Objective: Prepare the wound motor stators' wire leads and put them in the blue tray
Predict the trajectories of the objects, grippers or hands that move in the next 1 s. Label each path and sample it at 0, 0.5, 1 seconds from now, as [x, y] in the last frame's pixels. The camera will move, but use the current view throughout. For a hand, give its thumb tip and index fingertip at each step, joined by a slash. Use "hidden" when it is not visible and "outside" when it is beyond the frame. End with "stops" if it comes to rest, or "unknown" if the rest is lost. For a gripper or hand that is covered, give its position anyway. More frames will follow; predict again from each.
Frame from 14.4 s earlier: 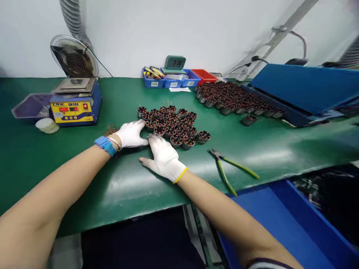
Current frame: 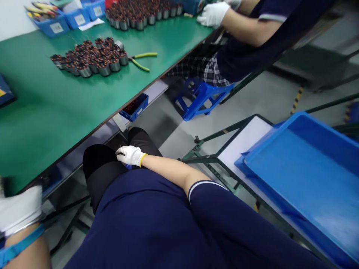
right hand: [116, 158]/[115, 156] [134, 139]/[132, 139] [132, 134]/[135, 138]

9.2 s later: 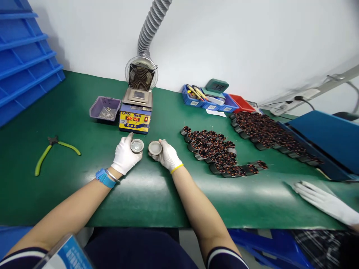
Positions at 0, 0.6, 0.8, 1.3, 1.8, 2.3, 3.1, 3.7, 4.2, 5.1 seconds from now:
small round flux jar: [137, 146] [136, 143] [135, 143] [136, 146] [136, 134] stops
round white jar lid: [155, 148] [150, 140] [149, 141] hidden hidden hidden hidden hidden hidden hidden
thin metal scraper: hidden [139, 107] [139, 107] [139, 107] hidden hidden [151, 99] [153, 85] [155, 86] [147, 92]
left hand: [139, 150]/[133, 135] [140, 147]/[133, 135] [140, 148]/[133, 136] [137, 158]/[127, 138] [138, 140]/[131, 125] [129, 150]/[120, 135] [123, 139]/[116, 129] stops
right hand: [160, 138]/[152, 142] [147, 138]/[146, 140] [145, 141]/[146, 140] [136, 153]/[139, 133] [139, 143]/[146, 127] [150, 125]/[155, 112] [156, 100]/[154, 99] [154, 87]/[151, 86] [154, 87]/[154, 87] [148, 91]/[146, 90]

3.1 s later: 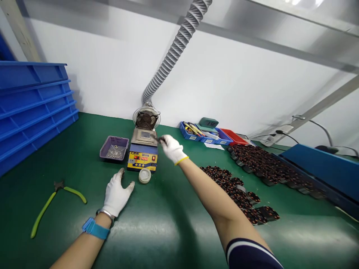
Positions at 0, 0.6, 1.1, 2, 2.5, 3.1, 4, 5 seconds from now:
thin metal scraper: [156, 139] [157, 127] [159, 128] [151, 131] [150, 134] [149, 133] [149, 134] [155, 132]
right hand: [162, 141]/[159, 139] [159, 130]/[156, 128] [159, 130]/[158, 128] [153, 131]/[151, 130] [154, 135]/[151, 134] [153, 132]/[150, 130] [153, 135]/[151, 133] [159, 133]/[157, 132]

